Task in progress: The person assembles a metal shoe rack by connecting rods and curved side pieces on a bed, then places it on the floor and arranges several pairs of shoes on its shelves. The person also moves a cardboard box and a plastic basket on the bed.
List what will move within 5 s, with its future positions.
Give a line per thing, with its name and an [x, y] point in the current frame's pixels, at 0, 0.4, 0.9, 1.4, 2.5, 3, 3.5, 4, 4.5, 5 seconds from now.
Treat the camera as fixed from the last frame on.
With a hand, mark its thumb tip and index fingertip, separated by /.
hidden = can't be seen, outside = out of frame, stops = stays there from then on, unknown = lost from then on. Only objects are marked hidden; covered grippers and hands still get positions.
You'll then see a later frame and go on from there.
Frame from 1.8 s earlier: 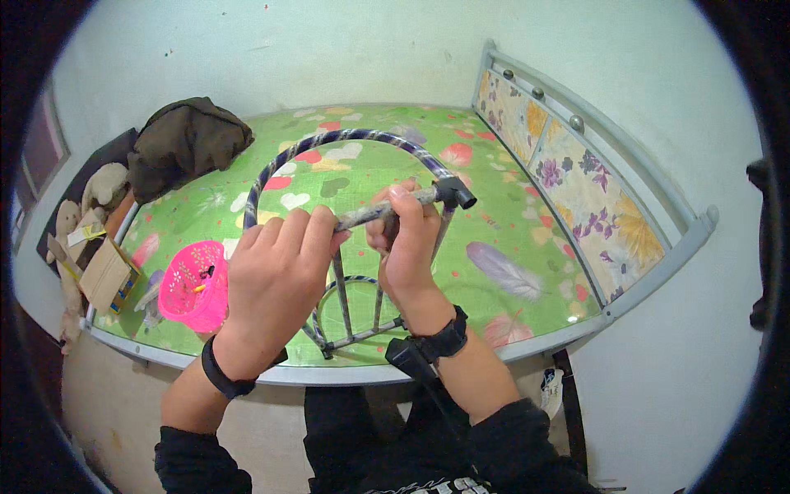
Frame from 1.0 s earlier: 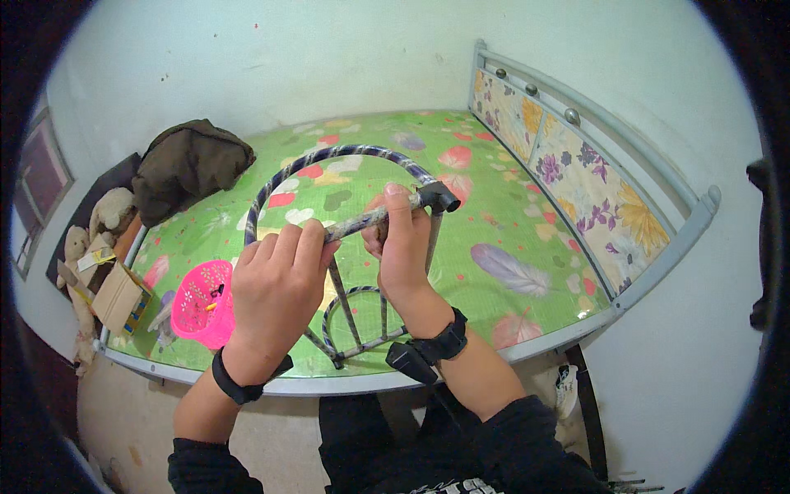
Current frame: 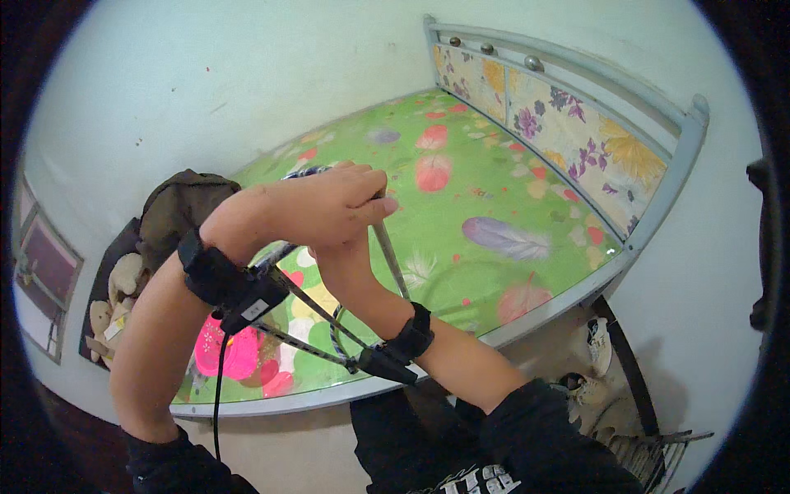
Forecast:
striped metal shelf with two curved handles: [327, 272] [321, 273] [319, 276] [336, 284] [299, 291] [291, 275] [290, 267] [292, 288] [285, 300] [261, 288]
left hand: [388, 211]/[366, 207] [376, 204]/[356, 206] [377, 200]/[354, 214] [403, 204]/[381, 212] [238, 244]/[232, 225] [226, 255]/[227, 250] [227, 254]/[232, 258] [216, 259]/[215, 245] [189, 294]/[201, 260] [197, 306]/[218, 273]
right hand: [306, 221]/[319, 202] [298, 215]/[308, 204] [311, 206]/[313, 212] [319, 214]/[325, 206] [373, 154]/[375, 152] [345, 172]/[336, 189] [346, 174]/[338, 191] [347, 170]/[331, 185] [364, 162]/[341, 169] [378, 199]/[356, 201]

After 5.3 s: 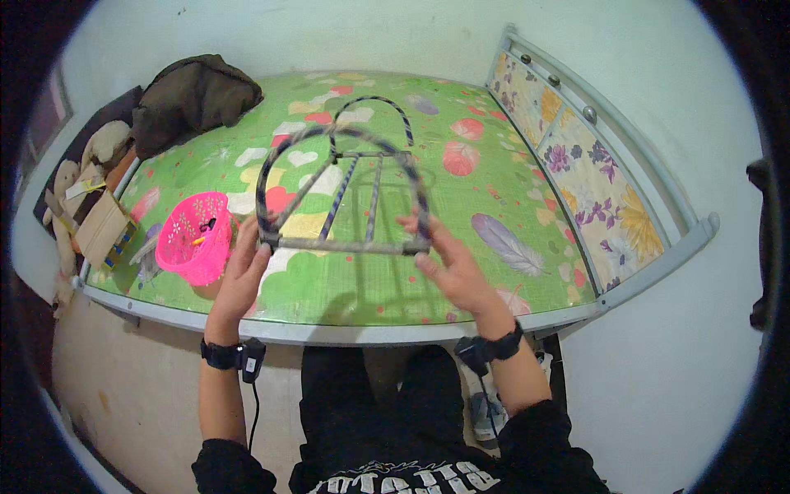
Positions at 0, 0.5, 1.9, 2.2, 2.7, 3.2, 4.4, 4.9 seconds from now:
striped metal shelf with two curved handles: [352, 198] [382, 243] [384, 275] [382, 278] [379, 280] [379, 280] [378, 277] [377, 274]
left hand: [266, 245]/[268, 216] [284, 263]/[280, 241] [286, 299]/[264, 275] [454, 327]/[451, 307] [465, 319]/[454, 316] [466, 319]/[454, 317] [468, 317]/[458, 315] [271, 299]/[257, 287]
right hand: [415, 260]/[406, 226] [367, 338]/[372, 314] [493, 259]/[485, 283] [492, 262]/[485, 289] [495, 266]/[486, 292] [494, 271]/[484, 295] [495, 242]/[491, 272] [511, 255]/[485, 261]

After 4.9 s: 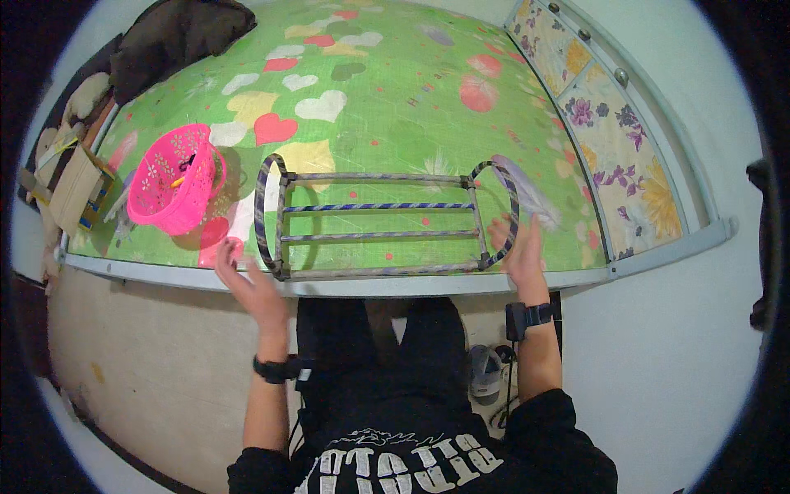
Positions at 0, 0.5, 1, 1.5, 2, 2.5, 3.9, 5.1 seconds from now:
striped metal shelf with two curved handles: [383, 222] [401, 228] [473, 317] outside outside outside outside outside
left hand: [258, 255]/[241, 241] [271, 237]/[275, 229] [370, 220]/[384, 185] [543, 405]/[564, 402] [546, 440]/[560, 430] [537, 437]/[546, 430] [526, 437]/[532, 429] [544, 436]/[547, 427]
right hand: [533, 213]/[502, 215] [541, 265]/[498, 250] [500, 419]/[502, 403] outside outside outside outside outside

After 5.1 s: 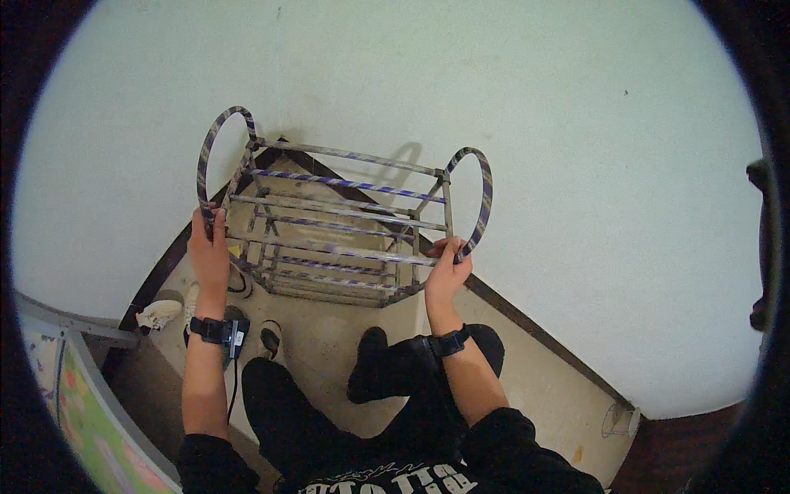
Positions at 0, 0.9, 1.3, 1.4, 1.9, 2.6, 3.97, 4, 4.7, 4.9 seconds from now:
left hand: [220, 213]/[212, 210] [220, 216]/[217, 208] [221, 217]/[217, 209] [222, 219]/[218, 209] [218, 233]/[211, 219] [215, 230]/[212, 223] [191, 184]/[198, 170] [198, 179]/[204, 164] [253, 140]/[255, 143] [250, 141]/[252, 145]
right hand: [455, 237]/[441, 245] [455, 237]/[445, 246] [452, 238]/[444, 248] [451, 237]/[445, 246] [448, 239]/[442, 245] [450, 239]/[443, 245] [467, 192]/[457, 182] [461, 189]/[452, 179] [445, 179]/[444, 190] [446, 180]/[444, 191]

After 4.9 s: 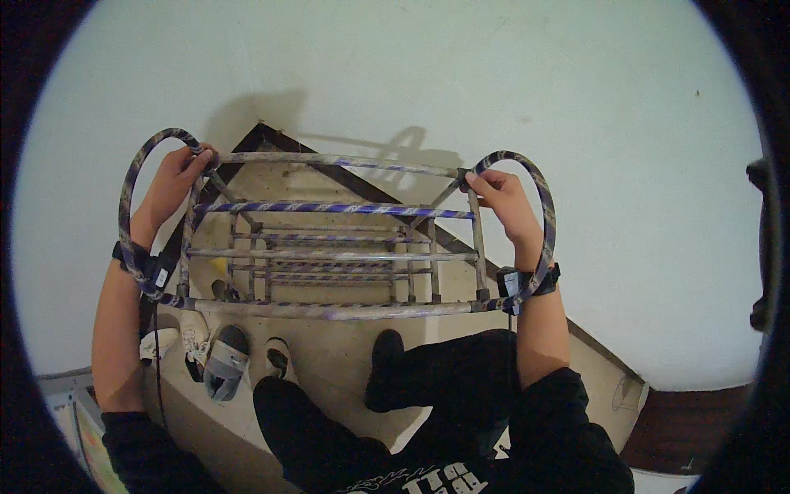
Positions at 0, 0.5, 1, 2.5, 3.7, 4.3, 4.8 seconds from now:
left hand: [206, 154]/[211, 156] [206, 155]/[211, 158] [207, 162]/[206, 167] [197, 187]/[200, 180] [189, 172]/[211, 171] [206, 163]/[215, 171] [207, 164]/[216, 171]

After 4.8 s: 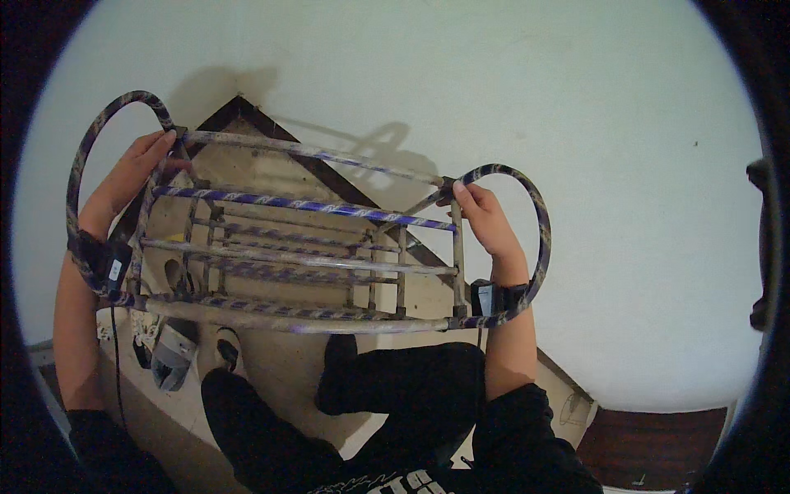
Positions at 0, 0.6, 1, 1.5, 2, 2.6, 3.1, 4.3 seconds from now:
striped metal shelf with two curved handles: [300, 233] [301, 232] [301, 235] [297, 233] [296, 234] [303, 226] [302, 222] [304, 192]
left hand: [172, 132]/[182, 142] [172, 131]/[186, 135] [172, 132]/[186, 133] [168, 134]/[186, 129] [171, 126]/[187, 128] [68, 121]/[97, 114] [147, 84]/[147, 92] [174, 231]/[155, 200]
right hand: [453, 186]/[443, 197] [450, 185]/[442, 198] [453, 186]/[445, 195] [458, 185]/[446, 194] [461, 181]/[441, 188] [545, 190]/[513, 171] [500, 183]/[492, 155] [422, 287]/[401, 255]

